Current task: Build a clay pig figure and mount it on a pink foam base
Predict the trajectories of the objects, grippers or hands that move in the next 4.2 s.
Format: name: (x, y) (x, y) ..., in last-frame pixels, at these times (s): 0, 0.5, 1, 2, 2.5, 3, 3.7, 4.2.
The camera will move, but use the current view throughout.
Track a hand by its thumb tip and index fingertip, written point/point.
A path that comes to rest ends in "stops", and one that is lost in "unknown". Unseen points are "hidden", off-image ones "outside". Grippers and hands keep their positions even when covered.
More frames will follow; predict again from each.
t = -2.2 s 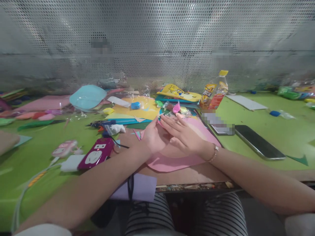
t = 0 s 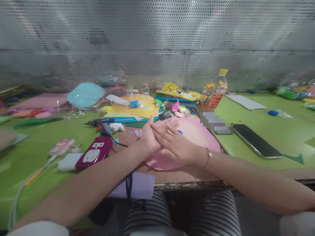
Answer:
pink clay strip: (160, 121) (159, 121) (163, 124) (173, 119) (174, 119) (174, 118) (169, 120) (168, 122)
left hand: (154, 115)/(172, 116) (156, 113)/(170, 114) (163, 118)/(167, 115) (170, 120)/(167, 120) (173, 123)/(169, 122) (174, 123)/(169, 124) (169, 121)/(163, 121) (165, 117)/(158, 117)
right hand: (161, 147)/(154, 127) (165, 135)/(159, 119) (170, 129)/(163, 125) (177, 115)/(178, 115) (173, 120)/(174, 114) (174, 119)/(177, 114) (172, 120)/(173, 117) (169, 125)/(169, 120)

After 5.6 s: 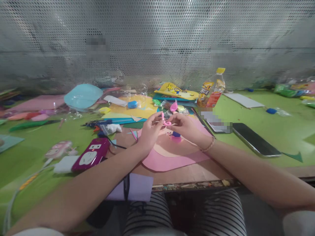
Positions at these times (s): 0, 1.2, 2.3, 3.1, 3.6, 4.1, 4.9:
pink clay strip: (166, 123) (166, 121) (167, 120) (168, 119) (168, 120) (170, 121) (177, 130)
left hand: (165, 120)/(164, 113) (166, 120)/(165, 116) (168, 121)/(166, 115) (168, 122)/(167, 117) (167, 120)/(165, 119) (171, 123)/(166, 122) (162, 119)/(160, 121)
right hand: (167, 127)/(168, 123) (167, 126)/(167, 121) (169, 123)/(169, 118) (169, 123)/(167, 116) (169, 125)/(165, 116) (169, 127)/(164, 119) (177, 133)/(170, 130)

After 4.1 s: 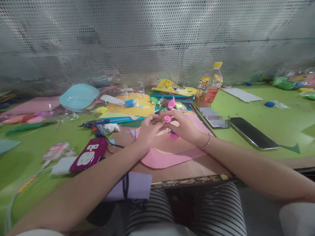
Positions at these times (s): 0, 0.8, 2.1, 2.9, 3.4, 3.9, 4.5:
pink clay strip: (167, 119) (175, 127) stops
left hand: (168, 120)/(163, 120) (160, 117)/(157, 119) (174, 138)/(178, 129) (176, 142)/(176, 131) (175, 141)/(175, 132) (177, 141)/(173, 128) (176, 138)/(173, 127)
right hand: (166, 124)/(161, 116) (175, 130)/(168, 127) (180, 129)/(174, 129) stops

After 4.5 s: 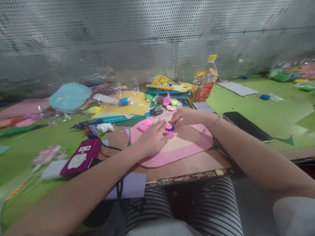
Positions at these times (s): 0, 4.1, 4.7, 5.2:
pink clay strip: (169, 126) (173, 115) (164, 116) (165, 118)
blue hot glue gun: (88, 125) (209, 103) (193, 118) (194, 117)
left hand: (171, 136)/(168, 124) (177, 118)/(174, 117) (165, 119)/(165, 116) (166, 119)/(166, 117)
right hand: (175, 126)/(170, 129) (206, 107)/(201, 111) (187, 126)/(197, 135) (188, 125)/(193, 133)

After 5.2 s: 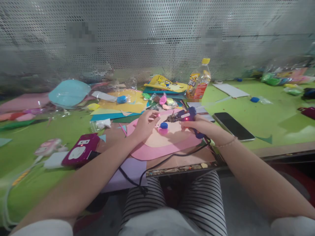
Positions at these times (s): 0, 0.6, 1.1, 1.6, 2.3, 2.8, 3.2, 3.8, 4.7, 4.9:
left hand: (160, 118)/(160, 116) (158, 117)/(159, 115) (158, 115)/(156, 115) (157, 116)/(156, 115) (156, 116)/(155, 113) (156, 116)/(156, 113) (158, 117)/(157, 114) (160, 119)/(159, 116) stops
right hand: (179, 123)/(184, 131) (179, 125)/(187, 130) (179, 126)/(189, 128) (179, 126)/(185, 129) (179, 124)/(186, 129) (179, 126)/(189, 128) (180, 126)/(186, 129) (179, 127)/(187, 132) (178, 127)/(187, 130) (179, 127)/(189, 131)

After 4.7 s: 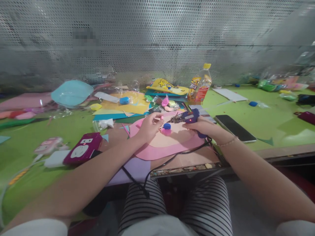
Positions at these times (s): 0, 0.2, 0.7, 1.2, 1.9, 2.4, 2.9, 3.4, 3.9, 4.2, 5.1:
pink clay strip: (162, 118) (162, 118) (162, 118) (162, 118) (163, 119) (163, 119) (164, 121) (167, 123) (167, 124) (167, 124) hidden
blue hot glue gun: (189, 117) (190, 117) (189, 119) (190, 118) (190, 118) (189, 119) (189, 119) (193, 114) (192, 115) (193, 115) (194, 113)
left hand: (164, 121)/(164, 117) (164, 122)/(164, 117) (164, 121)/(165, 116) (164, 122)/(165, 117) (164, 122)/(165, 117) (164, 122)/(165, 117) (165, 124)/(168, 119) (169, 125)/(170, 121) (169, 125)/(171, 124) (170, 128)/(171, 124) (169, 137)/(174, 124)
right hand: (182, 127)/(190, 130) (183, 128)/(193, 131) (182, 130)/(190, 133) (183, 129)/(193, 133) (184, 129)/(195, 134) (185, 129)/(195, 133) (188, 129)/(192, 131) (188, 124)/(191, 124) (187, 125)/(190, 124) (187, 124)/(191, 124) (187, 122)/(190, 122)

